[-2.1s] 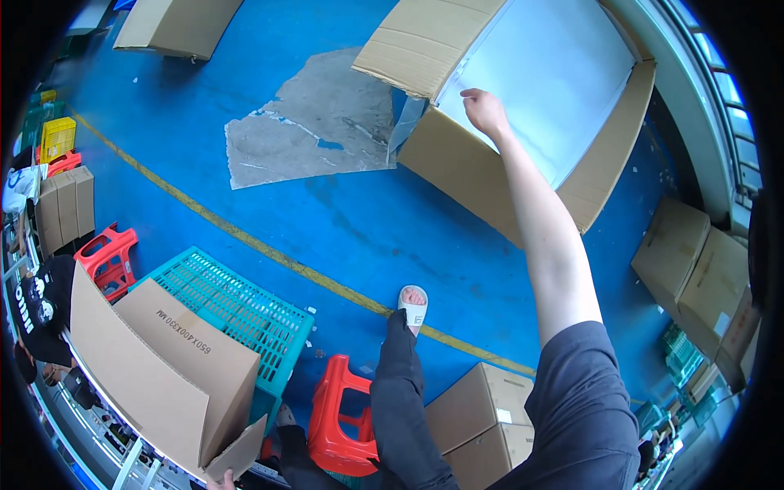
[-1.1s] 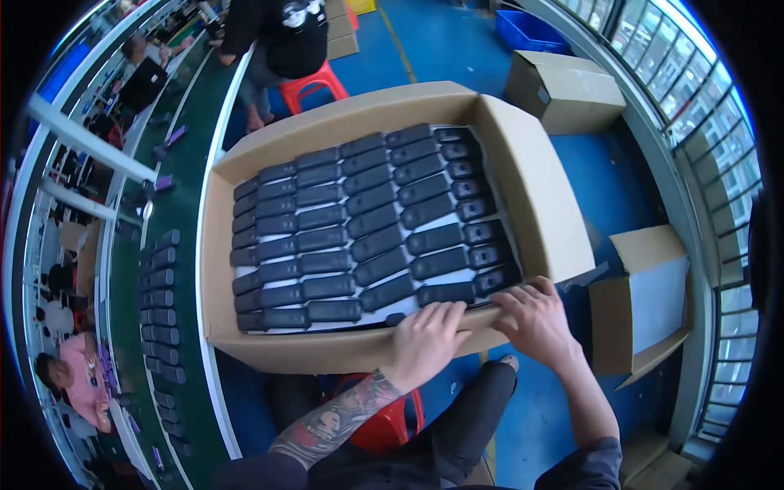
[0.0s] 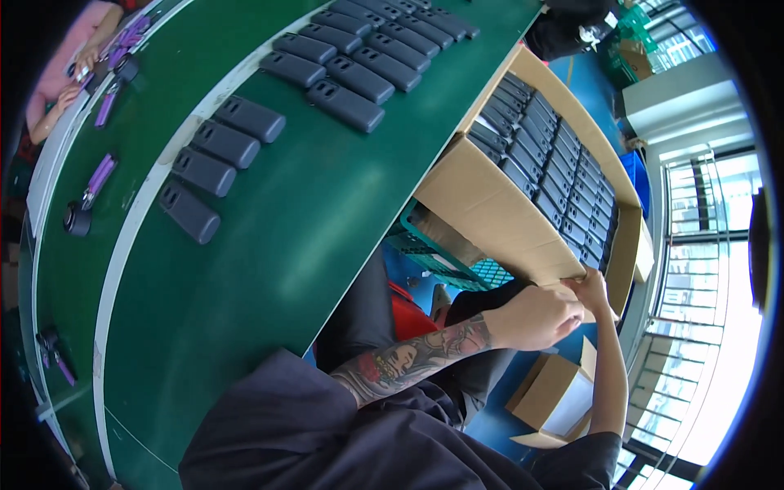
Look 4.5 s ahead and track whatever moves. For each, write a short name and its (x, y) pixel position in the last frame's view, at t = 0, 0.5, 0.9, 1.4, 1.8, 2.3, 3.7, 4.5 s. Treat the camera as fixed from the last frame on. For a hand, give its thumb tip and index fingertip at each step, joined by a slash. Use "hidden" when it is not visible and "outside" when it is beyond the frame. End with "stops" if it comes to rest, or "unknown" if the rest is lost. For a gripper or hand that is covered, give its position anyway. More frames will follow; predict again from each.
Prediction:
handheld fan body with purple batteries: (114, 92) (114, 92) (114, 92) (114, 92) (114, 92) (114, 92) (174, 28) (128, 110)
dark gray fan handle casing: (251, 119) (251, 119) (251, 119) (251, 119) (251, 119) (251, 119) (233, 93) (155, 77)
left hand: (571, 316)/(570, 313) (441, 285)/(444, 272) (335, 269)/(329, 265) (368, 248)/(365, 248) (389, 261)/(390, 235) (421, 268)/(423, 251) (165, 51)/(154, 59) (120, 124)/(141, 98)
right hand: (564, 284)/(573, 276) (566, 283)/(574, 279) (562, 287)/(568, 275) (562, 287)/(569, 270) (565, 290)/(572, 271) (566, 286)/(570, 270) (244, 135)/(232, 106) (177, 114)/(162, 79)

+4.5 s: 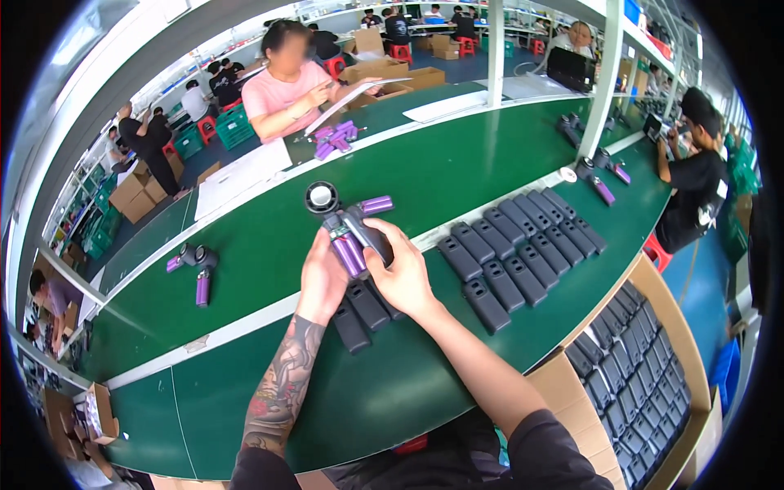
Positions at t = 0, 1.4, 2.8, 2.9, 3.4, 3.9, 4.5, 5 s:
handheld fan body with purple batteries: (337, 229) (412, 243) (320, 226) (335, 225) (355, 198) stops
handheld fan body with purple batteries: (365, 209) (365, 209) (365, 209) (365, 209) (419, 180) (352, 182) (363, 230) (364, 233)
dark gray fan handle casing: (372, 240) (402, 258) (328, 240) (338, 236) (388, 202) stops
dark gray fan handle casing: (388, 301) hidden (379, 277) (389, 268) (380, 274) (408, 241) (387, 249) (391, 252)
left hand: (324, 229)/(345, 218) (359, 252)/(353, 229) (307, 235)/(301, 236) (311, 228)/(300, 229) (411, 194)/(392, 172) (330, 161)/(343, 164) (340, 207)/(364, 202) (375, 230)/(371, 207)
right hand: (370, 254)/(367, 221) (356, 275)/(358, 232) (382, 282)/(382, 259) (387, 275)/(388, 253) (385, 275)/(380, 255) (396, 255)/(399, 235) (384, 260)/(381, 231) (385, 261)/(384, 232)

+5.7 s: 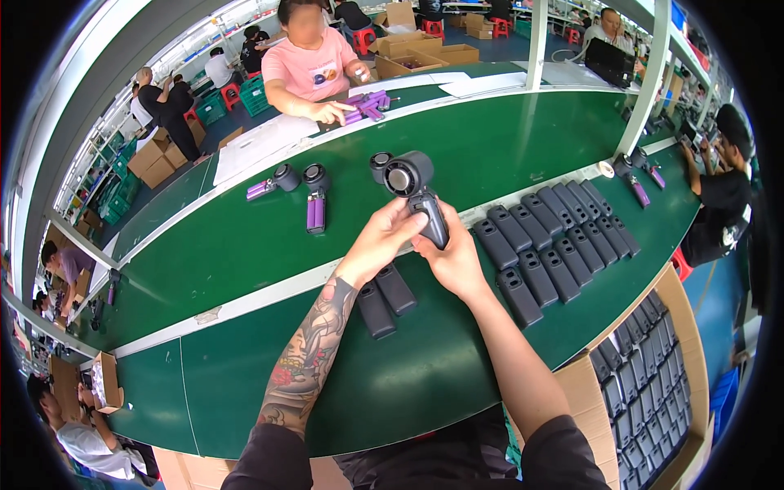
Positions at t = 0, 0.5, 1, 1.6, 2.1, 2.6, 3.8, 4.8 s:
handheld fan body with purple batteries: (419, 198) (416, 201) (404, 226) (472, 147) stops
handheld fan body with purple batteries: (316, 196) (316, 196) (336, 185) (326, 182) (383, 193) (411, 195) (430, 219) (437, 155)
handheld fan body with purple batteries: (273, 183) (273, 183) (273, 183) (273, 183) (273, 183) (273, 183) (273, 183) (366, 143)
dark gray fan handle casing: (429, 218) (424, 221) (413, 241) (479, 157) stops
dark gray fan handle casing: (396, 289) (396, 289) (396, 289) (391, 273) (424, 222) (423, 220) (437, 239) (443, 167)
left hand: (422, 227)/(425, 198) (433, 230)/(432, 216) (346, 215)/(327, 198) (347, 205)/(335, 200) (378, 189)/(397, 180) (418, 209)/(422, 188) (356, 195)/(363, 191) (356, 164)/(350, 140)
right hand: (419, 241)/(425, 206) (419, 246)/(420, 210) (418, 241)/(402, 239) (398, 282)/(388, 256) (420, 240)/(426, 206) (426, 235)/(424, 199) (441, 223)/(424, 221) (397, 255)/(403, 225)

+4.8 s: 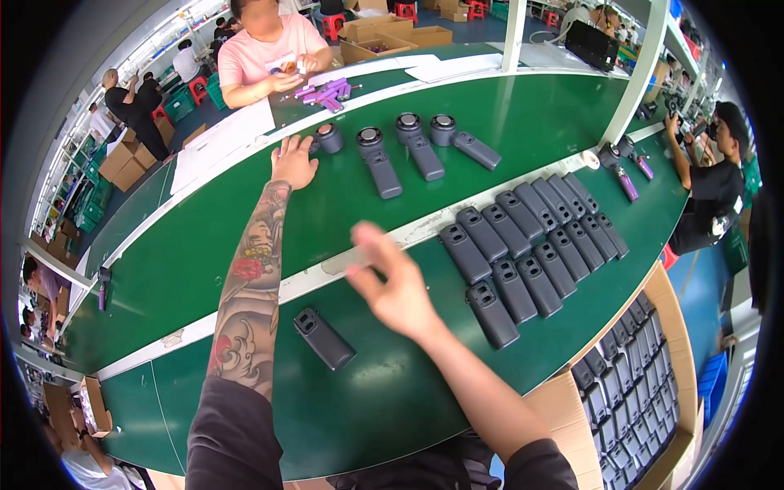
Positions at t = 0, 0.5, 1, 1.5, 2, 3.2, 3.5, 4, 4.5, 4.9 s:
handheld fan body with purple batteries: (315, 142) (316, 168) (297, 220) (335, 242) (340, 236) (369, 224) (358, 230) (371, 224) (386, 223) (387, 153)
dark gray fan handle casing: (323, 338) (329, 299) (365, 241) (354, 265) (359, 257) (380, 242) (372, 250) (377, 248) (390, 240) (398, 165)
left hand: (312, 162)/(305, 136) (306, 174)/(307, 161) (303, 225)/(310, 215) (320, 254)/(337, 234) (331, 257)/(340, 230) (348, 269)/(342, 230) (351, 275)/(333, 233) (346, 262)/(345, 241) (305, 244)/(324, 240) (308, 249)/(325, 246)
right hand: (349, 274)/(356, 238) (335, 313)/(324, 286) (361, 264)/(365, 237) (348, 278)/(340, 249) (355, 282)/(344, 247) (355, 284)/(348, 243) (357, 285)/(345, 244) (347, 278)/(343, 246) (380, 263)/(350, 258) (407, 247)/(406, 220)

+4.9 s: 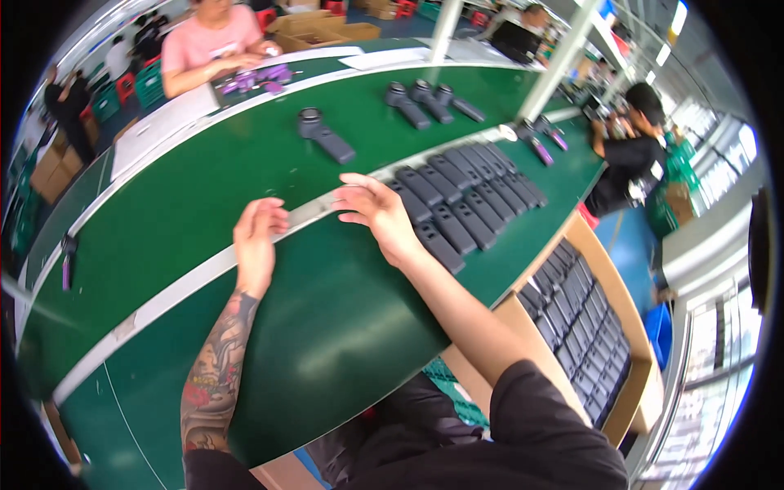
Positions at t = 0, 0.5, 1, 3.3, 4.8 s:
bunch of dark gray handle casings: hidden hidden (565, 252) (549, 254) (558, 266)
right hand: (362, 196)/(357, 176) (585, 235)/(581, 233) (563, 253)/(563, 241) (545, 269)/(550, 257) (542, 269)/(543, 258)

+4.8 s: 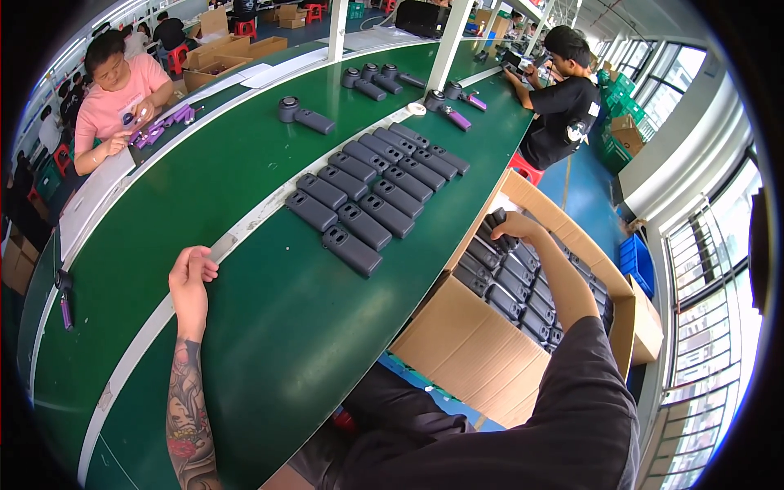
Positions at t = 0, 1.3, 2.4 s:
bunch of dark gray handle casings: (500, 229) (238, 300) (249, 290)
left hand: (194, 253)/(210, 254) (200, 310)/(204, 296) (246, 323)/(235, 292)
right hand: (482, 237)/(482, 225) (239, 298)/(234, 287) (276, 254)/(270, 219)

